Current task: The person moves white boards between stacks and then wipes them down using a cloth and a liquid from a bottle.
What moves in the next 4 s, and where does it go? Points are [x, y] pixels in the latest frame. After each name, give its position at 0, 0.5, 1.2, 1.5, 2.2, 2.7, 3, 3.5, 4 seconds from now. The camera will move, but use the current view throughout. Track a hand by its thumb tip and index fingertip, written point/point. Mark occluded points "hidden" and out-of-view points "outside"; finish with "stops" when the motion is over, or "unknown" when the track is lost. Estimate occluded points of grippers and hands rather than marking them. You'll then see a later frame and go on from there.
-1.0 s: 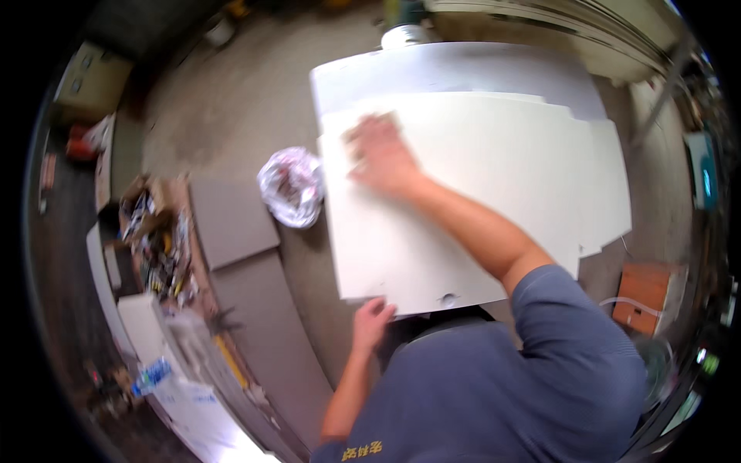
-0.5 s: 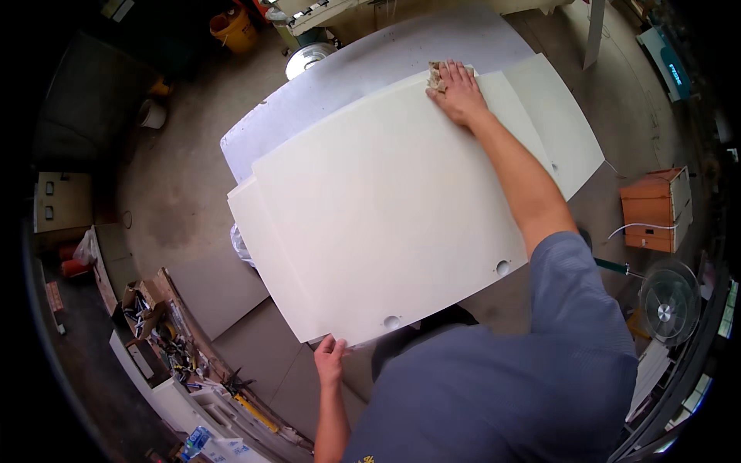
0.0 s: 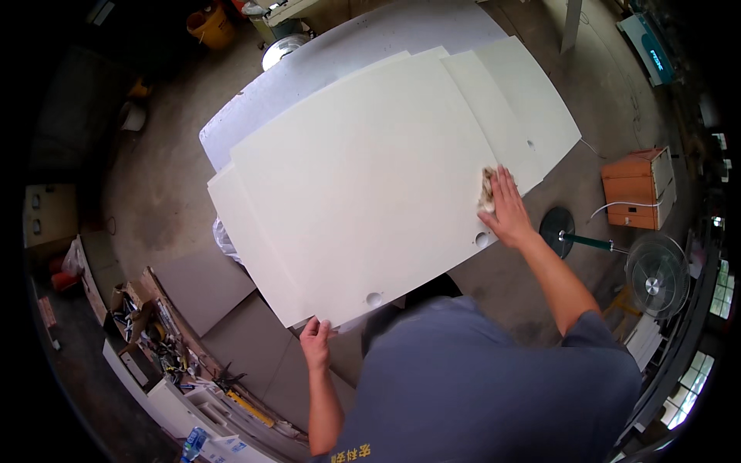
white board with blue print on one side: [365, 183] [365, 183] [365, 183] [365, 183] [365, 183] [365, 183] [365, 183] [365, 183] [382, 171]
stained beige cloth: [489, 191] [483, 162] [430, 53] [447, 70] [280, 168] [330, 292] [339, 309] [440, 260] [497, 206]
left hand: [327, 320]/[328, 315] [325, 322]/[325, 316] [317, 325]/[318, 320] [321, 326]/[322, 324] [325, 316]/[326, 309] [319, 307]/[328, 297] [300, 311]/[326, 295] [361, 324]/[340, 306] [399, 277]/[418, 244]
right hand: [481, 210]/[494, 168] [472, 176]/[490, 141] [421, 66]/[439, 41] [431, 95]/[449, 65] [275, 196]/[275, 150] [337, 309]/[319, 277] [346, 335]/[331, 302] [424, 284]/[439, 252] [489, 229]/[504, 194]

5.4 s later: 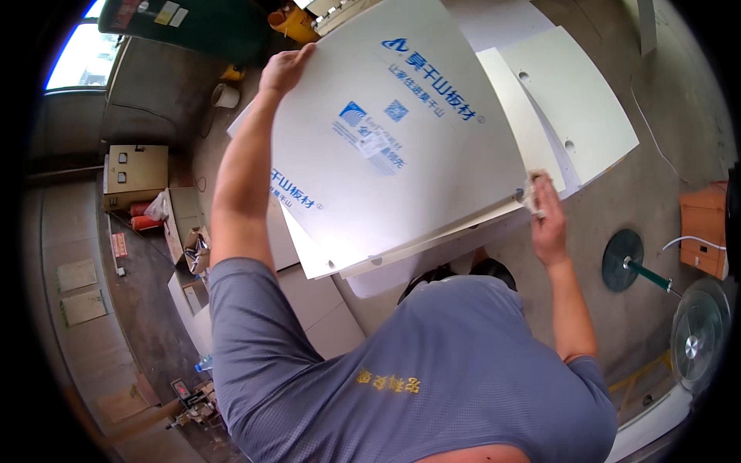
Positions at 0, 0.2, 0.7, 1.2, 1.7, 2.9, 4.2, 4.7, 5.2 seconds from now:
white board with blue print on one side: [382, 133] [408, 161] [402, 173] [402, 173] [402, 173] [402, 173] [389, 185] [516, 111] [601, 127]
stained beige cloth: [534, 194] [497, 219] [397, 265] [467, 112] [447, 58] [311, 207] [506, 160] [618, 185] [622, 223]
left hand: [313, 48]/[307, 59] [352, 91]/[339, 77] [352, 118]/[341, 100] [351, 121]/[340, 104] [351, 119]/[341, 101] [352, 278]/[359, 273] [323, 287]/[337, 282] [401, 144]/[393, 149] [536, 67]/[519, 66]
right hand: [536, 208]/[539, 180] [502, 240]/[497, 207] [405, 285]/[386, 261] [463, 138]/[468, 101] [439, 79]/[449, 46] [322, 226]/[304, 200] [496, 171]/[497, 174] [611, 185]/[605, 181] [619, 214]/[614, 216]

